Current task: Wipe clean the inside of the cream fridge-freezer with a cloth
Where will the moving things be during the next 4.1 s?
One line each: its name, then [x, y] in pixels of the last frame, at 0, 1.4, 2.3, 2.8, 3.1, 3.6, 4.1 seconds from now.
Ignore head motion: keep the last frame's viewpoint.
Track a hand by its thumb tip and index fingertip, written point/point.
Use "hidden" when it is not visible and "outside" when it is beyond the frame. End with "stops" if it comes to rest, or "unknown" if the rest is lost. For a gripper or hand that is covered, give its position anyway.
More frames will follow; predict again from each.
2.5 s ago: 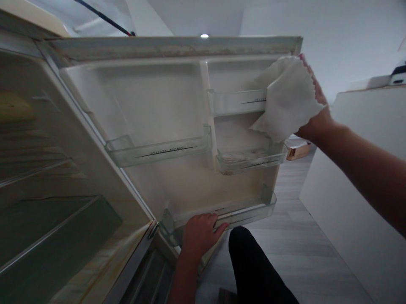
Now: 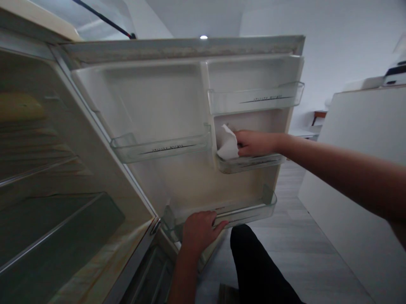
white cloth: [228, 144] [248, 167] [232, 153] [258, 147] [227, 149] [245, 150] [264, 140]
cream upper fridge door with clear shelves: [198, 145] [202, 141] [196, 139] stops
left hand: [225, 221]/[213, 224] [227, 217]/[216, 217] [227, 214]/[216, 217] [227, 213]/[216, 215] [227, 213]/[217, 215] [227, 214]/[216, 216] [227, 207]/[217, 209]
right hand: [229, 153]/[228, 155] [244, 190]/[228, 160] [239, 157]/[234, 153] [258, 154]/[255, 153] [228, 158]/[224, 158] [244, 156]/[241, 154] [257, 147]/[256, 135]

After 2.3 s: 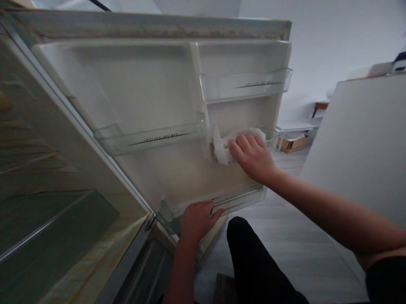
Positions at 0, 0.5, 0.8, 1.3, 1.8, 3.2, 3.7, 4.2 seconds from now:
white cloth: [227, 145] [255, 139] [223, 141] [242, 142] [262, 132] [213, 167] [148, 172] [186, 158]
cream upper fridge door with clear shelves: [190, 131] [191, 130] [192, 129] [193, 128] [193, 129] [199, 128] [202, 130] [204, 128]
left hand: [223, 208]/[212, 211] [223, 207]/[212, 209] [223, 207]/[213, 209] [223, 208]/[212, 211] [223, 201]/[213, 203] [222, 201]/[213, 203] [219, 202]/[213, 197] [223, 205]/[213, 206]
right hand: [235, 150]/[229, 146] [256, 146]/[253, 146] [224, 151]/[219, 151] [240, 149]/[237, 147] [255, 140]/[254, 127] [208, 192]/[204, 182] [157, 178]/[146, 163] [176, 173]/[181, 154]

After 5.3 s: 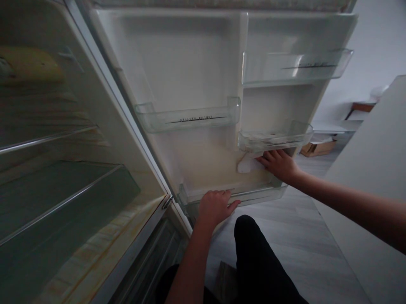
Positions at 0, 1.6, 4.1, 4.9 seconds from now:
white cloth: [250, 163] [239, 166] [221, 186] [213, 183]
left hand: [239, 202]/[228, 199] [240, 200]/[227, 199] [206, 205]/[195, 198] [208, 205]/[197, 195]
right hand: [265, 164]/[253, 159] [254, 167]/[244, 170] [223, 193]/[223, 198] [218, 180]/[218, 186]

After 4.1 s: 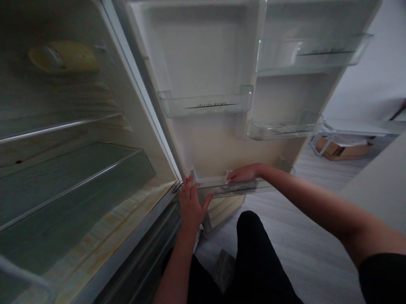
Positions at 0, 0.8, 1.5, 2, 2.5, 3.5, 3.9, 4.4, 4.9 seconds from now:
white cloth: [227, 177] [220, 174] [196, 203] [206, 204] [227, 180] [224, 190] [223, 195] [247, 181] [285, 176]
left hand: [211, 193]/[201, 185] [213, 193]/[204, 183] [176, 223]/[185, 213] [191, 194]/[191, 183] [215, 193]/[205, 173] [223, 181]/[216, 181] [212, 185]/[211, 187] stops
right hand: [228, 184]/[229, 189] [225, 172]/[224, 178] [203, 197]/[202, 188] [210, 197]/[210, 190] [204, 185]/[202, 182] unknown

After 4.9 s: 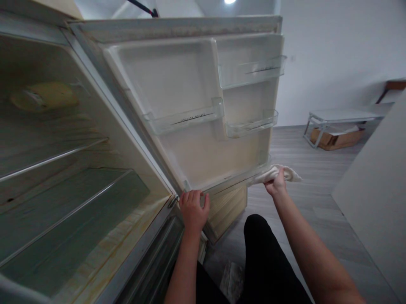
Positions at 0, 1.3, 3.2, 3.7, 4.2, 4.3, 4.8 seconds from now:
white cloth: [278, 174] hidden hidden hidden outside outside outside
cream upper fridge door with clear shelves: [213, 114] [214, 113] [220, 133] [171, 146] [17, 187] outside outside
left hand: [206, 194]/[204, 196] [204, 198]/[201, 198] [183, 217]/[182, 218] unknown

